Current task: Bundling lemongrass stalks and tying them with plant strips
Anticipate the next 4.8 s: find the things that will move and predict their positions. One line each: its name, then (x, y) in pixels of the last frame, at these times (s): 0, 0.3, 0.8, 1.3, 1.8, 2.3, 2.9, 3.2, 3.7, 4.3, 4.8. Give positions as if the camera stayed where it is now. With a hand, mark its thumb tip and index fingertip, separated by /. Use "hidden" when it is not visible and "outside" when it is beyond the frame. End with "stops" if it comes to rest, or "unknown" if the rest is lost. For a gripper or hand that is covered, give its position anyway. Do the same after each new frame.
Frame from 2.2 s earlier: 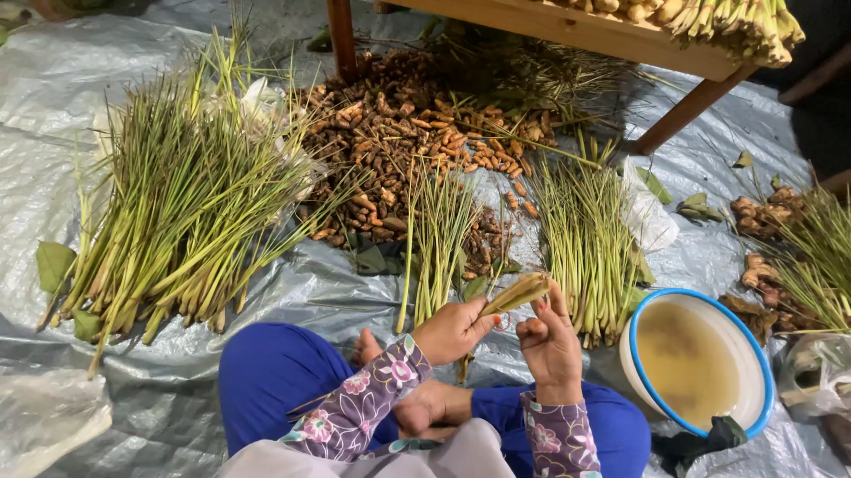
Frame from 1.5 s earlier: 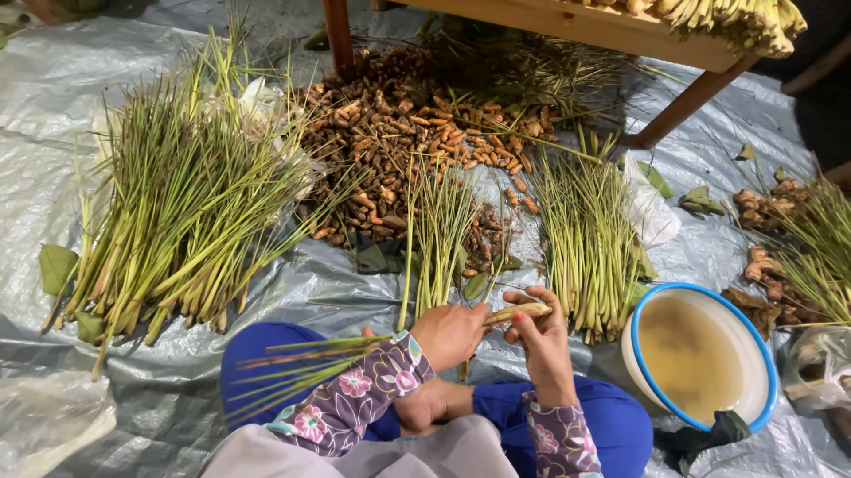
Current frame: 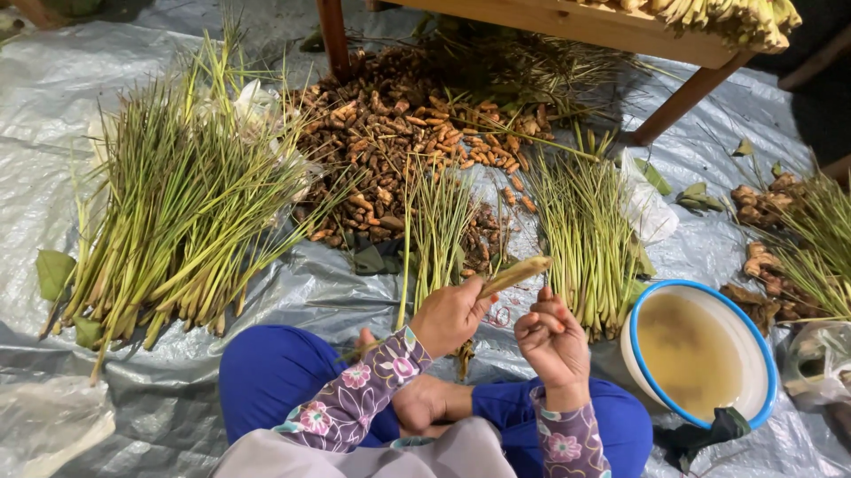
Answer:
lemongrass bundle with tan ends: (500, 281) (508, 294) (398, 321) (391, 315) (389, 317) (390, 314) (381, 309) (389, 287) (455, 226) (455, 232) (430, 239)
left hand: (493, 296)/(483, 301) (500, 310)/(489, 299) (478, 314)/(477, 309) (461, 314)/(458, 310) (456, 318)/(457, 315) (466, 327)/(466, 320) (456, 310)/(457, 303) (454, 310)/(455, 312) (461, 301)/(446, 268) (477, 309)/(489, 311) (465, 291)/(484, 291)
right hand: (559, 301)/(549, 288) (548, 309)/(549, 277) (560, 308)/(546, 277) (504, 315)/(512, 298) (513, 329)/(524, 317) (533, 330)/(502, 308) (535, 332)/(511, 318) (488, 341)/(490, 310) (499, 328)/(480, 324) (493, 332)/(476, 327) (493, 343)/(492, 321)

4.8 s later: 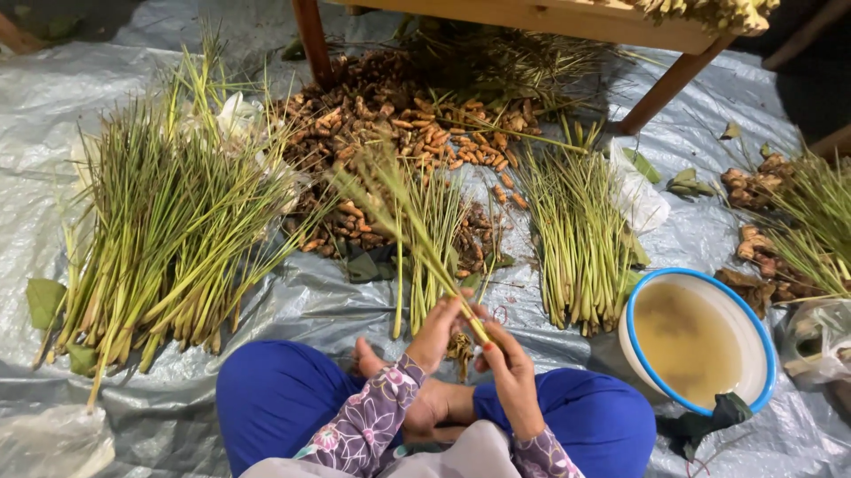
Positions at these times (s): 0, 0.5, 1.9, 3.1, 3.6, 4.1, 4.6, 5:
lemongrass bundle with tan ends: (420, 246) (418, 245) outside outside outside hidden hidden hidden
left hand: (456, 297)/(477, 296) (437, 251)/(445, 248) unknown
right hand: (488, 347)/(486, 325) (497, 354)/(491, 337) (712, 6)/(722, 2) (615, 49)/(630, 30) (530, 293)/(530, 287) (513, 332)/(512, 331) (495, 330)/(495, 325) (449, 336)/(454, 329)

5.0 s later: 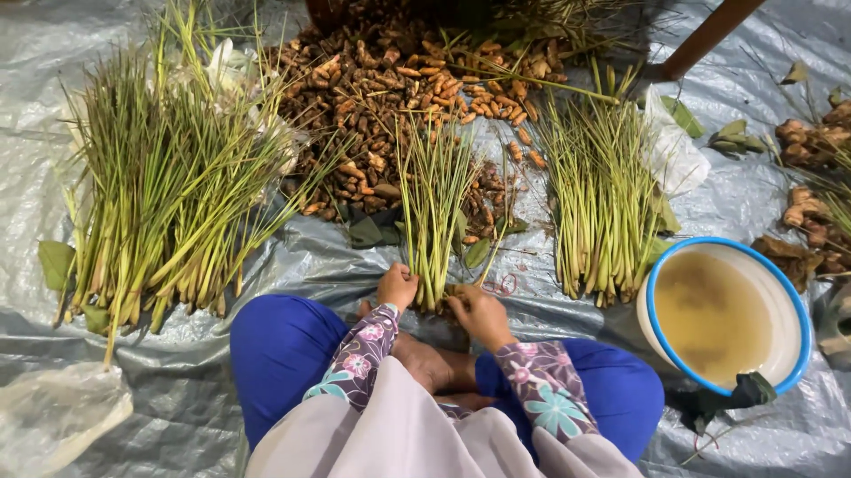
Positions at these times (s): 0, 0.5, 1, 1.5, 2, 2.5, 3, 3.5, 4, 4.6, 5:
green lemongrass bundle: (431, 226) (430, 228) (435, 223) (434, 222) (434, 225) (425, 218) (399, 217) (364, 249) (374, 271) (438, 336) (440, 310)
left hand: (416, 276)/(407, 272) (413, 271)/(405, 267) (418, 267)/(413, 265) (431, 261)/(440, 265) (437, 254)/(441, 259) (445, 258)/(450, 268) (430, 245)/(444, 257) (392, 256)/(408, 269) (436, 319)/(431, 314) (442, 345)/(431, 342) (437, 320)/(435, 329)
right hand: (450, 300)/(456, 292) (428, 304)/(444, 298) (442, 289)/(443, 286) (427, 301)/(435, 288) (451, 297)/(447, 289) (455, 300)/(451, 290) (466, 304)/(457, 300) (453, 311)/(449, 297) (464, 307)/(460, 294) (462, 331)/(452, 324) (516, 282)/(514, 270)

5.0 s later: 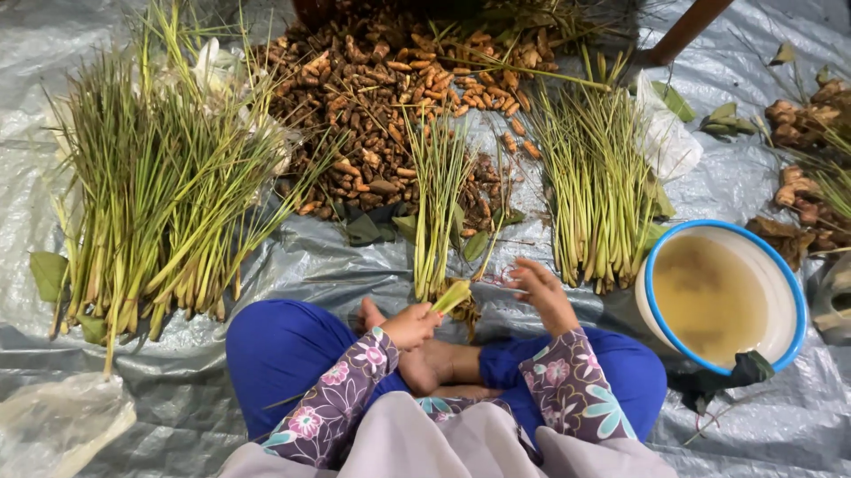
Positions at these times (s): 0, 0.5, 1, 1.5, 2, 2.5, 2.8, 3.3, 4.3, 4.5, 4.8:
thin red rubber band: hidden (488, 280) (505, 276) (482, 277) (504, 282) (495, 284) (496, 279) (505, 276) (489, 284) (486, 286) (482, 288)
left hand: (439, 315)/(438, 325) (441, 307)/(441, 318) (443, 308)/(440, 321) (453, 308)/(451, 325) (449, 308)/(457, 310) (445, 302)/(451, 308) (442, 297)/(447, 304) (438, 295)/(445, 302) (436, 293)/(443, 301) (439, 297)/(445, 302) (443, 295)/(449, 298)
right hand: (517, 274)/(514, 263) (492, 289)/(491, 282) (501, 276)/(498, 275) (487, 268)/(483, 271) (508, 266)/(508, 270) (500, 278)/(503, 285) (500, 281)/(497, 278) (500, 282)/(498, 285) (485, 304)/(498, 307) (488, 288)/(491, 290) (486, 284)/(486, 287)

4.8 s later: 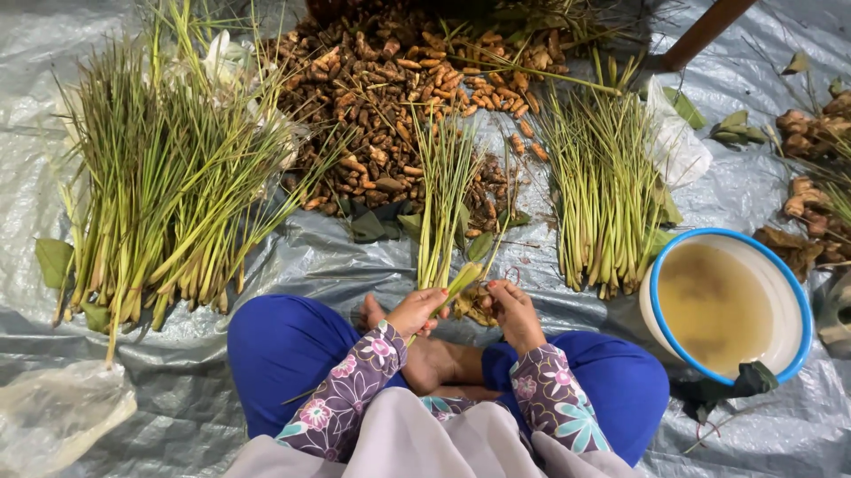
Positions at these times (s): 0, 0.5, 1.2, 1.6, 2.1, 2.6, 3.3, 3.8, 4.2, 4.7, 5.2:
green lemongrass bundle: (448, 293) (453, 293) (447, 291) (449, 288) (450, 294) (458, 302) (466, 303) (461, 296) (446, 274) stops
thin red rubber band: (485, 287) (467, 294) (461, 299) (480, 280) (485, 281) hidden hidden hidden hidden hidden hidden
left hand: (446, 292)/(452, 295) (454, 287)/(459, 291) (446, 286)/(452, 289) (443, 287)/(449, 294) (445, 291)/(450, 303) (452, 302)/(457, 312) (458, 307)/(466, 310) (457, 291)/(460, 291) (444, 277)/(449, 276) (436, 273)/(442, 273) (441, 279)/(444, 280)
right hand: (490, 283)/(489, 285) (475, 289)/(473, 293) (485, 288)/(484, 292) (503, 282)/(499, 275) (498, 289)/(497, 264) (489, 294)/(487, 270) (479, 299)/(467, 284) (472, 301)/(471, 300) (480, 299)/(475, 308) (498, 294)/(497, 313) (482, 291)/(487, 305)

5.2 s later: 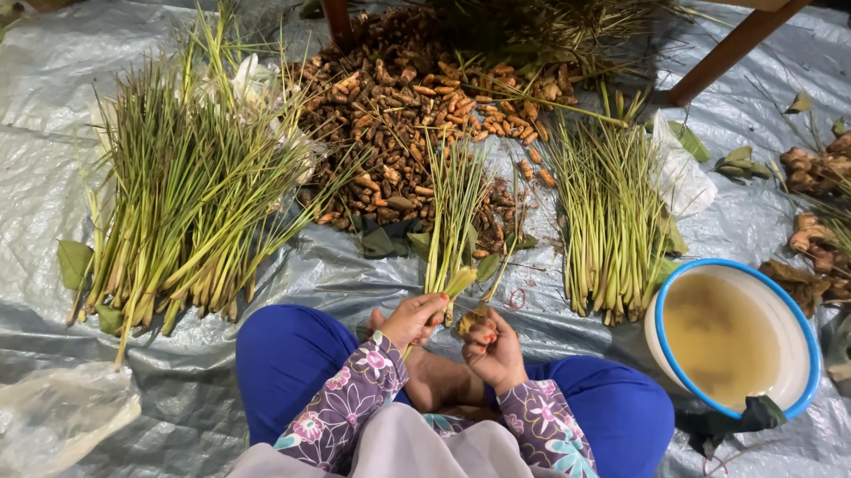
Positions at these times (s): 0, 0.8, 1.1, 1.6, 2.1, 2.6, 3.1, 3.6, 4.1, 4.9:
green lemongrass bundle: (448, 292) (463, 309) (469, 320) (466, 319) (459, 310) (460, 318) (453, 298) (459, 290) (467, 298) (375, 348)
left hand: (449, 297)/(452, 298) (460, 314)/(465, 308) (465, 324)/(472, 317) (464, 330)/(471, 317) (454, 317)/(461, 302) (453, 327)/(463, 317) (450, 308)/(457, 303) (455, 301)/(461, 290) (463, 308)/(471, 288) (455, 333)/(475, 318)
right hand: (488, 310)/(493, 325) (504, 308)/(495, 282) (499, 309)/(490, 290) (480, 316)/(495, 291) (480, 326)/(491, 313) (459, 334)/(455, 332) (467, 336)/(471, 340) (508, 317)/(508, 334) (510, 308)/(501, 296) (499, 311)/(492, 295)

